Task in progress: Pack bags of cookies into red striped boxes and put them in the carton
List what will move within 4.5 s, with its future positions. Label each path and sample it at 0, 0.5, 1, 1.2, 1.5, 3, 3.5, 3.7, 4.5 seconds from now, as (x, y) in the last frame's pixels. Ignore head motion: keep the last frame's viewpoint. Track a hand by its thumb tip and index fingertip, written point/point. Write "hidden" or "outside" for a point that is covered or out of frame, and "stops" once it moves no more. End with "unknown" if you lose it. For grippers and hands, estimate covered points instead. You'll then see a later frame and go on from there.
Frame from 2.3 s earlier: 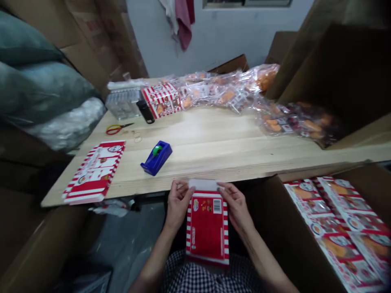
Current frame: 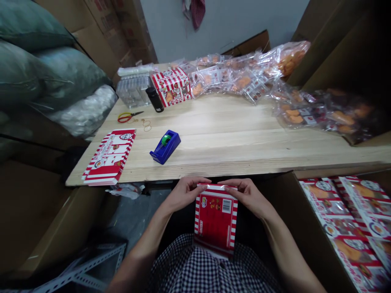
red striped box: (216, 219) (217, 222) (219, 228) (222, 227) (225, 228) (220, 223) (220, 218) (222, 216) (231, 167)
left hand: (209, 187)/(214, 183) (208, 194)/(216, 187) (206, 211)/(217, 202) (205, 219)/(220, 208) (205, 221)/(222, 210) (161, 157)/(158, 150) (155, 150)/(156, 153) (151, 154)/(154, 159) (195, 167)/(199, 161)
right hand: (225, 188)/(218, 184) (227, 192)/(220, 189) (237, 213)/(226, 203) (238, 209)/(230, 196) (236, 208)/(225, 195) (231, 200)/(226, 195) (233, 199)/(228, 192) (236, 195)/(232, 187) (248, 174)/(243, 164)

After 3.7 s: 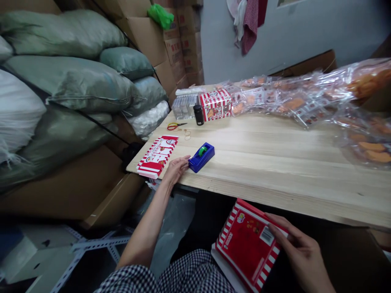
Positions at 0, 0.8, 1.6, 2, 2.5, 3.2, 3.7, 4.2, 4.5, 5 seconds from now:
red striped box: (249, 246) (272, 193) (271, 194) (261, 199) (242, 172) (241, 168) (237, 170) (237, 170) (237, 170) (243, 180)
clear bag of cookies: (375, 152) (375, 152) (375, 152) (375, 152) (375, 152) (378, 129) (305, 138) (217, 177) (190, 190) (194, 190)
left hand: (189, 160)/(190, 165) (234, 182)/(237, 178) (269, 179)/(241, 150) (250, 190)/(251, 187) (234, 163)/(233, 162) (228, 167)/(229, 158) (221, 166)/(227, 163) unknown
right hand: (272, 229)/(267, 217) (294, 207)/(289, 193) (299, 196)/(291, 174) (313, 187)/(304, 175) (273, 156)/(274, 156) outside (365, 157)/(351, 143) (255, 220)/(243, 196) (260, 180)/(230, 158) (246, 199)/(233, 165)

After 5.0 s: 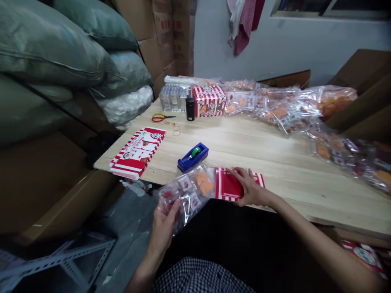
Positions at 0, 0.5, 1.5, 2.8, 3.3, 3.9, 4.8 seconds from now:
red striped box: (238, 186) (243, 195) (242, 198) (243, 198) (236, 199) (244, 225) (244, 265)
clear bag of cookies: (186, 195) (198, 202) (189, 198) (195, 190) (204, 196) (218, 211) (247, 242)
left hand: (180, 199)/(176, 190) (192, 203)/(194, 193) (181, 199)/(184, 194) (188, 186)/(187, 177) (210, 191)/(206, 181) (223, 215)/(238, 204) (225, 217)/(234, 218)
right hand: (237, 203)/(227, 168) (243, 212)/(230, 176) (241, 215)/(230, 177) (239, 215)/(228, 181) (230, 217)/(222, 179) (225, 229)/(245, 194) (267, 234)/(251, 221)

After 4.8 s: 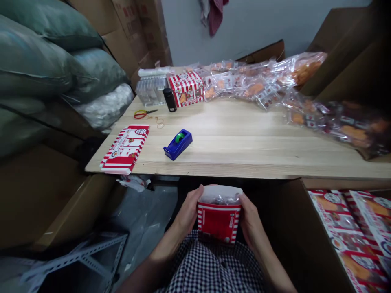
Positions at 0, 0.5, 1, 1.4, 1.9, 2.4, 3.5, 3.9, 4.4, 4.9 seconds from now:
left hand: (204, 186)/(215, 187) (213, 198)/(213, 182) (205, 197)/(204, 194) (210, 199)/(218, 193) (207, 196)/(214, 194) (212, 199)/(219, 193) (209, 205)/(221, 193) (207, 210)/(218, 198) (169, 149)/(167, 145) (169, 144)/(169, 147)
right hand: (240, 192)/(230, 187) (228, 198)/(228, 196) (240, 194)/(229, 191) (236, 200)/(233, 193) (236, 203)/(225, 197) (231, 202)/(225, 197) (230, 201)/(222, 195) (232, 216)/(221, 202) (227, 204)/(219, 200) (229, 206)/(221, 201)

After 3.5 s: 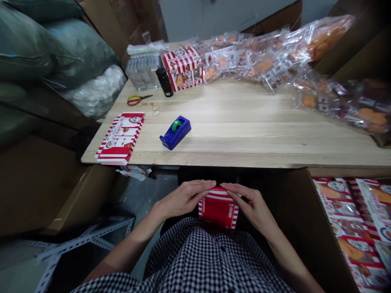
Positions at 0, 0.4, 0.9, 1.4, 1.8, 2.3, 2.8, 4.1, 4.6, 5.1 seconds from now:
red striped box: (218, 208) (217, 211) (218, 209) (220, 210) (218, 208) (218, 185) (219, 181) (364, 212) (341, 196) (341, 196)
left hand: (208, 197)/(221, 185) (206, 202)/(217, 190) (165, 138)/(162, 135) (164, 133)/(166, 136) (162, 145)/(162, 148) (215, 179)/(210, 163) (220, 173)/(206, 158) unknown
right hand: (230, 193)/(222, 187) (231, 208)/(221, 194) (227, 195)/(218, 191) (229, 197)/(221, 192) (228, 193)/(222, 189) (228, 187)/(221, 179) (231, 183)/(223, 172) outside unknown

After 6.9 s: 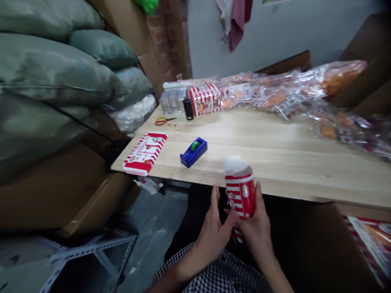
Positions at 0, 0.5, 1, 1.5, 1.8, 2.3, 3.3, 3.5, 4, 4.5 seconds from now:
red striped box: (239, 194) (239, 190) (244, 221) (241, 223) (239, 226) (235, 219) (239, 229) (241, 230) (241, 225) (242, 224)
left hand: (234, 212)/(217, 185) (241, 203)/(235, 186) (236, 212)/(242, 205) (226, 201)/(225, 186) (225, 201)/(230, 194) (224, 196)/(225, 189) (224, 192)/(229, 191) (227, 193)/(233, 199) (232, 244)/(225, 215) (228, 239)/(234, 217)
right hand: (233, 207)/(261, 185) (220, 219)/(250, 194) (247, 224)/(244, 210) (234, 226)/(238, 214) (239, 227)/(237, 212) (251, 215)/(257, 198) (259, 200)/(253, 199) (262, 201)/(258, 199) (261, 229)/(250, 216) (255, 235)/(251, 216)

